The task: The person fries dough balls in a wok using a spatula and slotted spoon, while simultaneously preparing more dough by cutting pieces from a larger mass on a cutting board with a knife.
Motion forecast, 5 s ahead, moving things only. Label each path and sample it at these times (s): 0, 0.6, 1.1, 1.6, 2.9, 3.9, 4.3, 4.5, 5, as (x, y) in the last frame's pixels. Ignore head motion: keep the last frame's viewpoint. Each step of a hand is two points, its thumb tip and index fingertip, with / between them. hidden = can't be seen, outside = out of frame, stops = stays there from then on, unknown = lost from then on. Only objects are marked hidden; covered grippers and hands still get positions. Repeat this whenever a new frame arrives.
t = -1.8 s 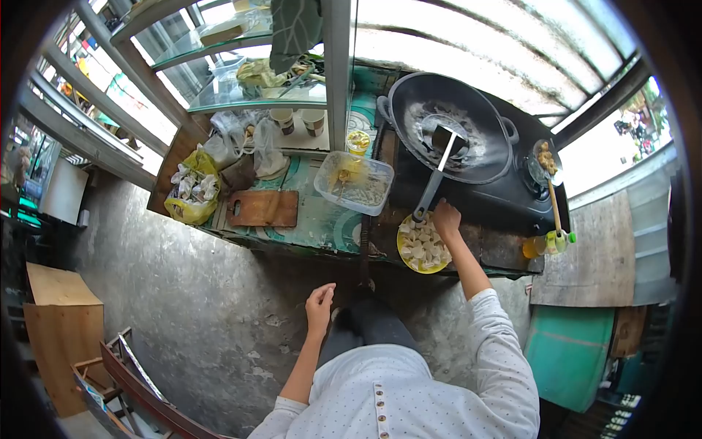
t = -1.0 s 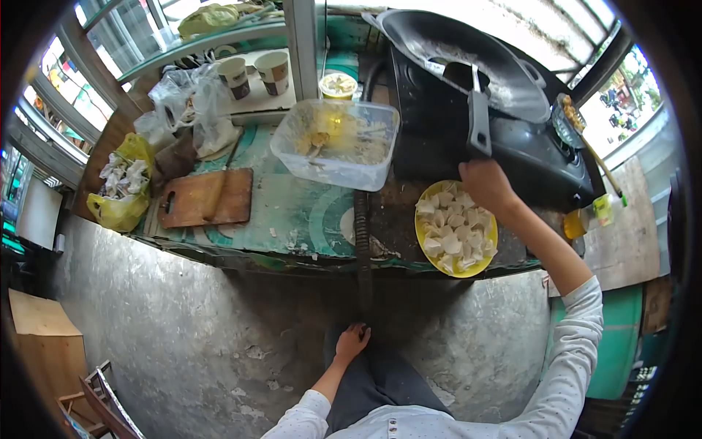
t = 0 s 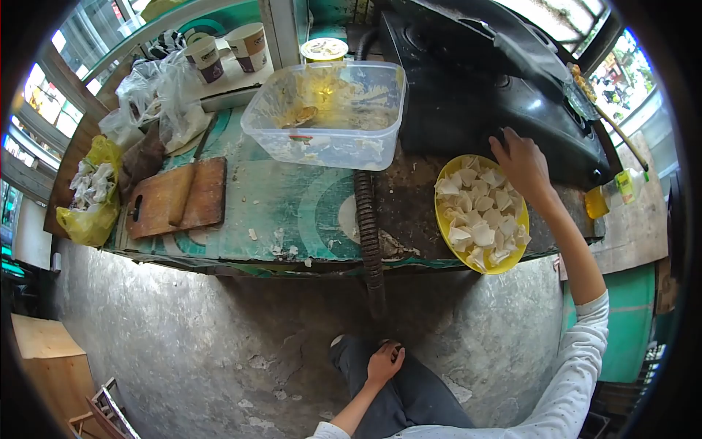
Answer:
left hand: (403, 349)/(399, 344) (401, 357)/(398, 353) (411, 363)/(409, 361) (407, 363)/(405, 360) stops
right hand: (492, 140)/(506, 144) (498, 137)/(502, 156) (503, 152)/(496, 140) (493, 148)/(501, 135) (493, 141)/(507, 141) (493, 140)/(506, 142) (493, 140)/(505, 138) (494, 142)/(506, 138) (494, 147)/(501, 135)

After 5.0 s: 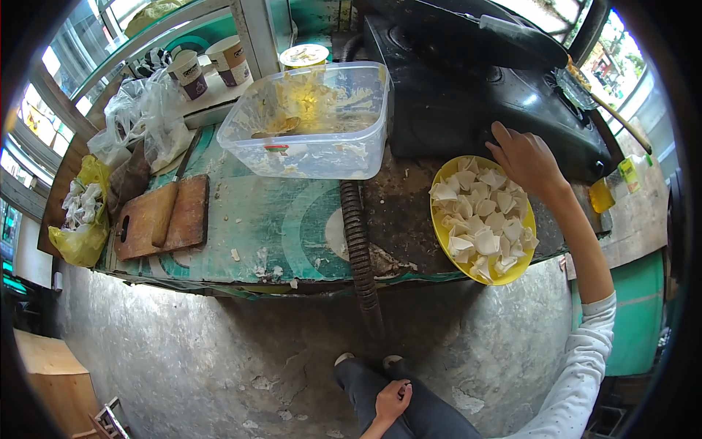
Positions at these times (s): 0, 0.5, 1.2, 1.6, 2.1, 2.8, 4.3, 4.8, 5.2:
metal spatula with black handle: (490, 24) (490, 24) (490, 24) (490, 24) (490, 24) (511, 27) (542, 49) stops
black stove knob: (494, 137) (494, 132) (494, 131) (495, 131) (523, 141) hidden hidden hidden hidden
left hand: (409, 385)/(408, 381) (409, 385)/(408, 381) (410, 383)/(409, 379) (411, 384)/(410, 381) (405, 391)/(408, 388) (257, 403)/(265, 402) (223, 296)/(235, 295) (108, 324)/(121, 322) (111, 335)/(125, 332)
right hand: (492, 145)/(498, 131) (490, 137)/(503, 136) (490, 137)/(500, 130) (490, 137)/(501, 132) (517, 150)/(526, 137) (556, 71)/(548, 61) unknown

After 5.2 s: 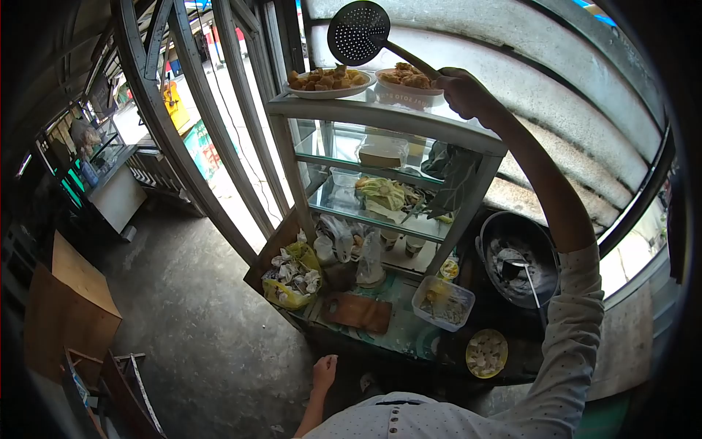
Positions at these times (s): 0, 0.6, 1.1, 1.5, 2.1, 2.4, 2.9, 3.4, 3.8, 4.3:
metal spatula with black handle: (534, 294) (534, 294) (534, 294) (534, 294) (536, 296) (545, 289) stops
slotted spoon with wooden handle: (397, 50) (594, 197) (590, 297) stops
left hand: (334, 357)/(335, 357) (372, 343)/(370, 344) (460, 341)/(457, 342) (482, 363)/(479, 364) (502, 350)/(497, 350) (492, 355)/(489, 356) (490, 358)/(486, 357) stops
right hand: (433, 83)/(435, 88) (610, 282)/(600, 268) (589, 318)/(586, 318) (590, 320)/(584, 321) (547, 326)/(538, 329) (559, 317)/(554, 321) (562, 319)/(562, 320) (560, 321)/(561, 322) stops

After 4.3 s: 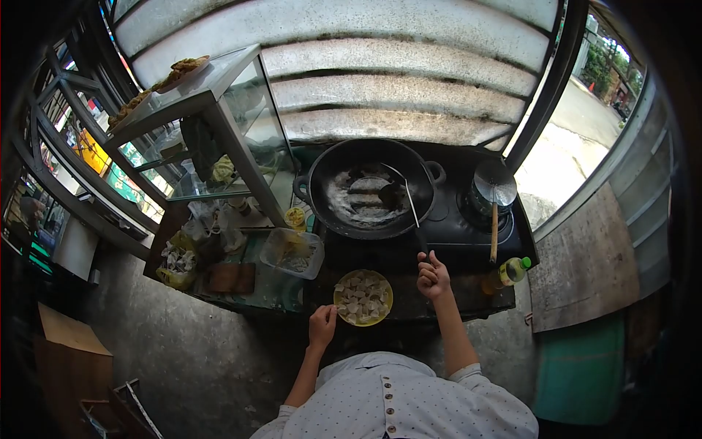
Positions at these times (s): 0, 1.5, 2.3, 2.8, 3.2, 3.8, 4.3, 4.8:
metal spatula with black handle: (414, 213) (422, 213) (496, 216) (496, 209) (488, 207) (484, 210) stops
left hand: (334, 308)/(335, 307) (341, 306)/(341, 306) (348, 304)/(348, 305) (349, 306)/(348, 307) (347, 308)/(346, 310) (350, 308)/(349, 309) (358, 309)/(357, 309) (370, 312)/(368, 312)
right hand: (433, 250)/(426, 254) (443, 245)/(437, 252) (497, 237)/(486, 245) (489, 231)/(487, 231) (468, 234)/(480, 232) (473, 243)/(481, 240) (476, 248)/(470, 245) (461, 267)/(447, 263)

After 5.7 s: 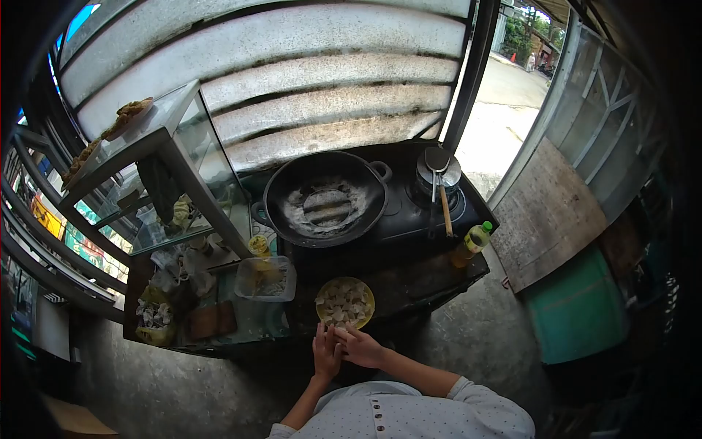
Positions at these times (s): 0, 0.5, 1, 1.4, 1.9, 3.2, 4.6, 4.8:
kitchen knife with wooden handle: hidden (217, 307) (217, 307) (217, 307) (217, 307) hidden (231, 337) (228, 335)
square dough sheet: hidden hidden hidden hidden hidden (116, 310) (207, 319) (208, 319)
left hand: (342, 344)/(331, 325) (206, 370)/(227, 365) (159, 340)/(169, 333) (138, 330)/(145, 325) (131, 324)/(138, 321) (121, 318)/(137, 330) (198, 325)/(203, 326) (200, 325)/(203, 325)
right hand: (348, 322)/(326, 331) (241, 375)/(239, 358) (235, 335)/(234, 328) (119, 211)/(114, 206) (116, 203)/(117, 196) (120, 307)/(118, 302) (229, 355)/(230, 362) (222, 353)/(227, 355)

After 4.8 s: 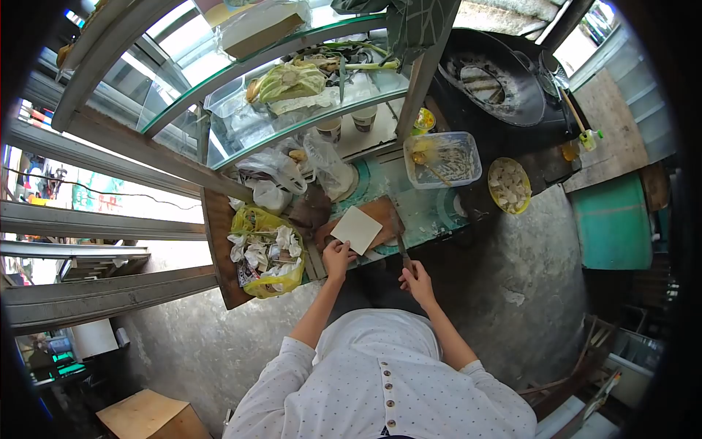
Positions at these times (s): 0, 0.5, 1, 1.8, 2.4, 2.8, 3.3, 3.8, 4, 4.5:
kitchen knife with wooden handle: (400, 241) (396, 248) (391, 259) (390, 260) (406, 242) (405, 241) (400, 242) (367, 232) (307, 250) (378, 238)
left hand: (347, 240)/(348, 240) (363, 257)/(359, 260) (374, 242)/(375, 225) (374, 242)/(375, 227) (373, 243)/(375, 228) (377, 241)/(383, 216) (378, 241)/(385, 216) (371, 271)/(370, 250) (373, 278)/(369, 260) (357, 259)/(355, 244)
right hand: (404, 268)/(406, 269) (400, 264)/(407, 259) (393, 268)/(400, 269) (393, 273)/(400, 275) (413, 262)/(412, 275) (418, 253)/(412, 273) (413, 250)/(406, 272) (384, 241)/(380, 265) (326, 261)/(333, 266) (394, 247)/(401, 248)

